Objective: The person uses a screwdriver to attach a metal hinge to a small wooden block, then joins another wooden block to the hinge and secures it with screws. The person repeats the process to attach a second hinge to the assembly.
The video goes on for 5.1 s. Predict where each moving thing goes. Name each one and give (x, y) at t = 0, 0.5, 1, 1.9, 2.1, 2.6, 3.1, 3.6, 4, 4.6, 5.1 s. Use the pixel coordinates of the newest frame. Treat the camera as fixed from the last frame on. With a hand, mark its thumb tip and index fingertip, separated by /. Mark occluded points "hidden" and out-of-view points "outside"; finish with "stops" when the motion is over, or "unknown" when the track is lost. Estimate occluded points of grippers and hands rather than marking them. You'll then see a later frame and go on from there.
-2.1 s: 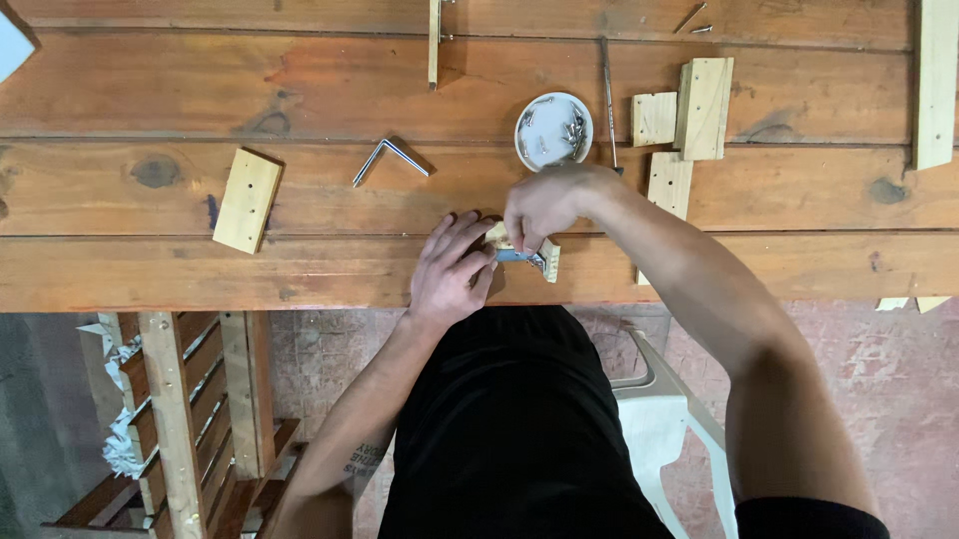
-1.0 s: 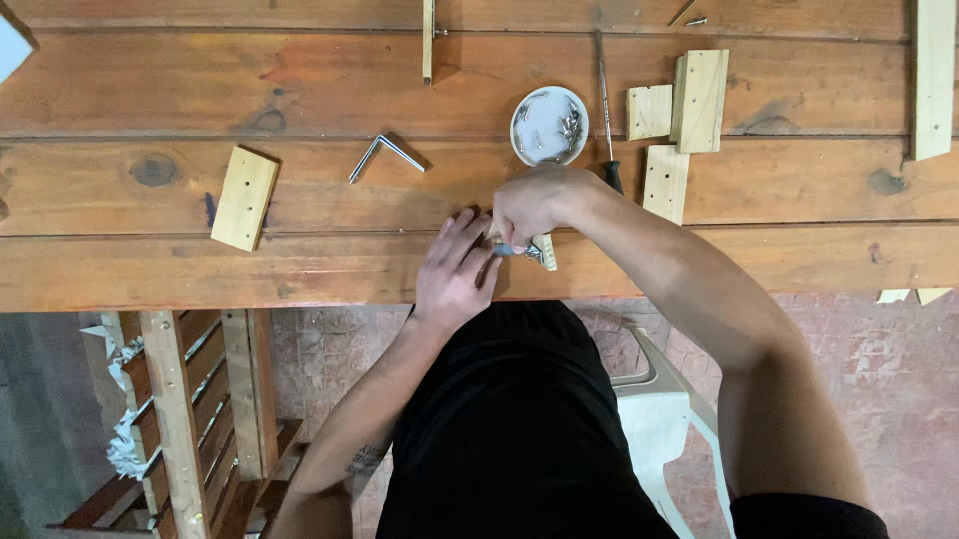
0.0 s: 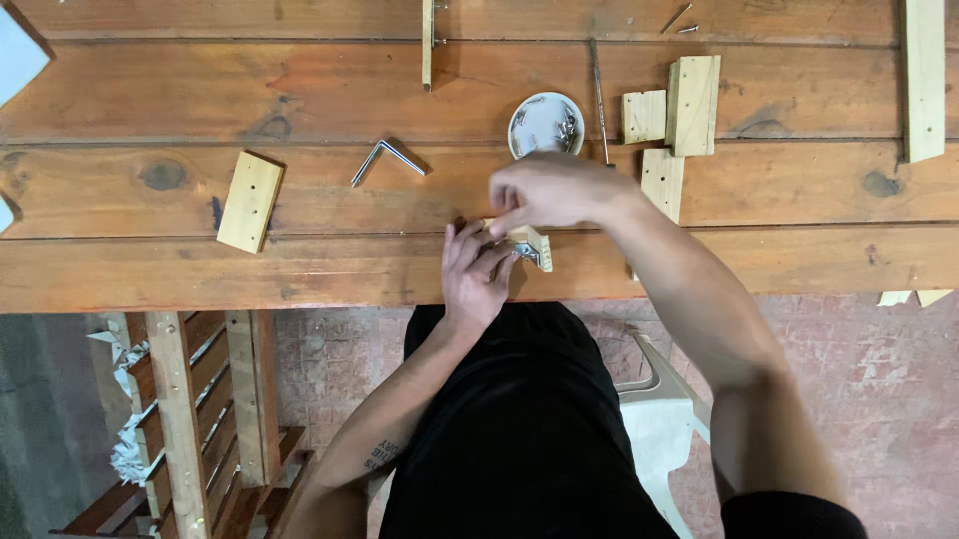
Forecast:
green and black screwdriver: (605, 147) (605, 147) (605, 147) (605, 147) (605, 147) (605, 147) (605, 147) (605, 147) (605, 147) (686, 246) (596, 289)
right hand: (508, 245)/(514, 224) (517, 277)/(524, 222) (514, 263)/(524, 227) (513, 264)/(526, 234) (514, 264)/(529, 238) (515, 262)/(528, 236) (548, 286)/(555, 216) (542, 264)/(553, 263) (573, 238)/(588, 225) (651, 267)/(689, 239) (595, 315)/(612, 278)

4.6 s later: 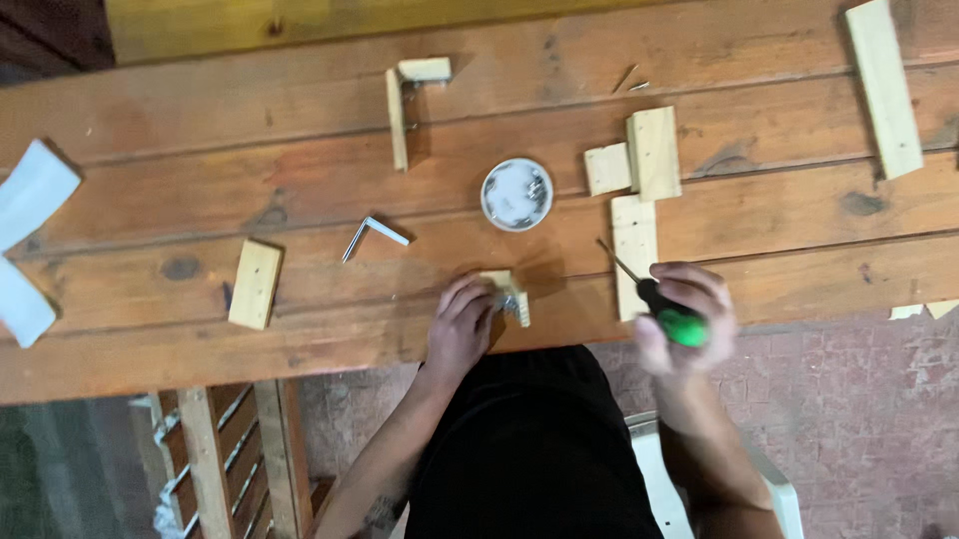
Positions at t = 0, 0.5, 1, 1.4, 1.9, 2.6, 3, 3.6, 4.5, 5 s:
green and black screwdriver: (652, 293) (561, 346) (541, 362) (534, 354) (528, 365) (501, 361) (498, 361) (525, 369) (489, 366) (498, 371)
right hand: (623, 315)/(657, 284) (563, 372)/(575, 335) (542, 393)/(529, 356) (543, 386)/(516, 345) (525, 389)/(516, 365) (543, 397)/(499, 387) (516, 400)/(497, 390) (524, 389)/(510, 373) (509, 417)/(485, 412) (507, 407)/(486, 400)

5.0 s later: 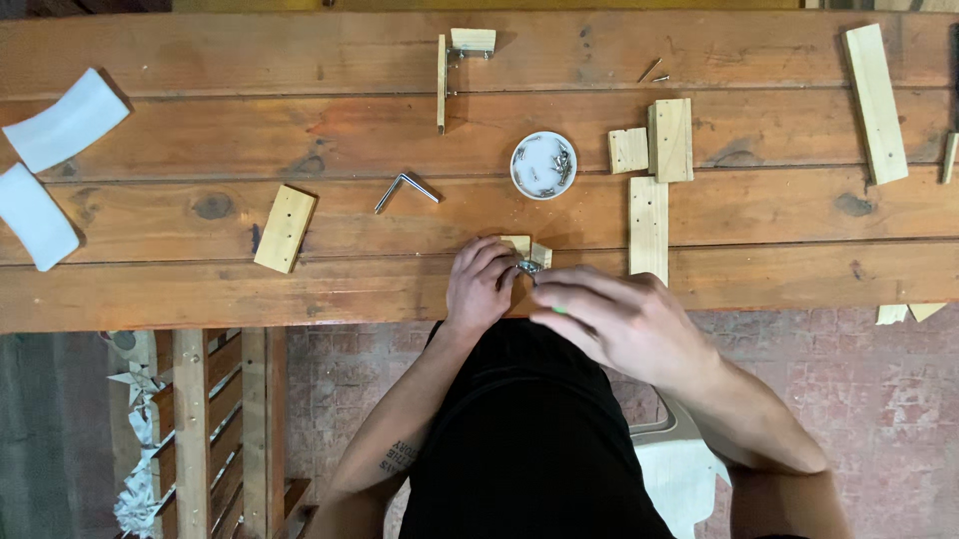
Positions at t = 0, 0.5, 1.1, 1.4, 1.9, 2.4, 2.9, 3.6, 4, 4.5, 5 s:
green and black screwdriver: (536, 281) (544, 273) (561, 280) (561, 274) (551, 274) (541, 276) (553, 274) stops
right hand: (543, 314)/(525, 304) (568, 303)/(542, 289) (558, 297)/(555, 290) (568, 285)/(554, 274) (553, 296)/(538, 296) (554, 313)/(543, 302) (554, 294)/(571, 278) (563, 287)/(557, 282) stops

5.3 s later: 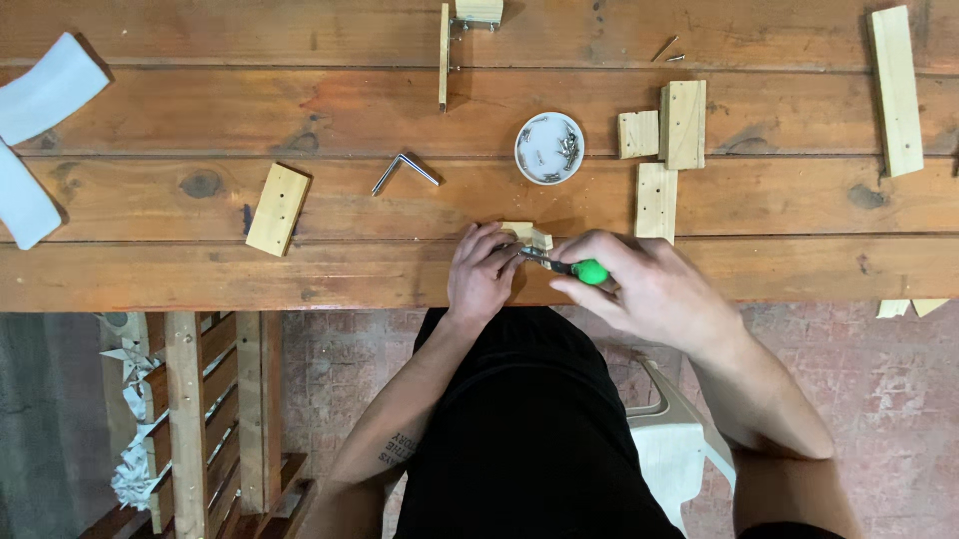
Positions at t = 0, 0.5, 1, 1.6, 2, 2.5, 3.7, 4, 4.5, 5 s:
right hand: (563, 280)/(566, 263) (570, 283)/(567, 278) (591, 280)/(571, 270) (579, 282)/(568, 266) (577, 279)/(574, 283) (575, 283)/(571, 266) (575, 286)/(576, 277) (592, 281)/(585, 261) (572, 289)/(589, 268) (573, 288)/(604, 283)

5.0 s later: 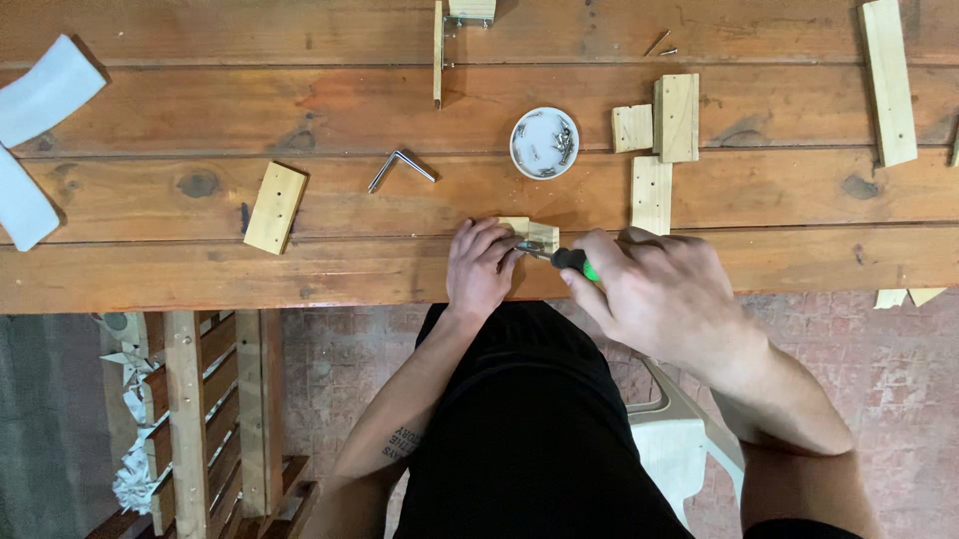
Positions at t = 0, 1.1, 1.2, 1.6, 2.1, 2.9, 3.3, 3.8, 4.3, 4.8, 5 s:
right hand: (569, 278)/(599, 273) (570, 274)/(558, 256) (581, 258)/(574, 243) (575, 273)/(586, 259) (567, 269)/(595, 251) (596, 277)/(586, 252) (600, 274)/(585, 248) (594, 276)/(603, 239) (591, 283)/(621, 267) (610, 275)/(638, 258) (601, 268)/(638, 267)

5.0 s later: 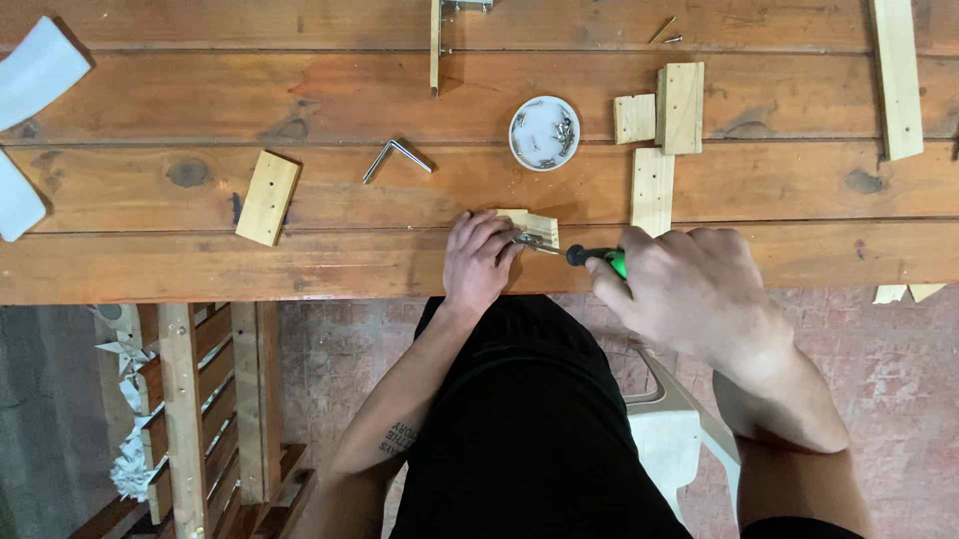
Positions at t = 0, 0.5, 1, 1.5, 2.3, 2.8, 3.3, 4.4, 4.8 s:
green and black screwdriver: (577, 255) (574, 251) (566, 258) (578, 249) (580, 247) (615, 237) (625, 192) (601, 112) (601, 112)
right hand: (600, 265)/(638, 264) (602, 246)/(626, 247) (595, 287)/(573, 254) (606, 265)/(624, 238) (574, 250)/(641, 257) (631, 254)/(669, 244) (620, 236)/(655, 227) (552, 163)/(553, 157) (536, 147)/(542, 141)

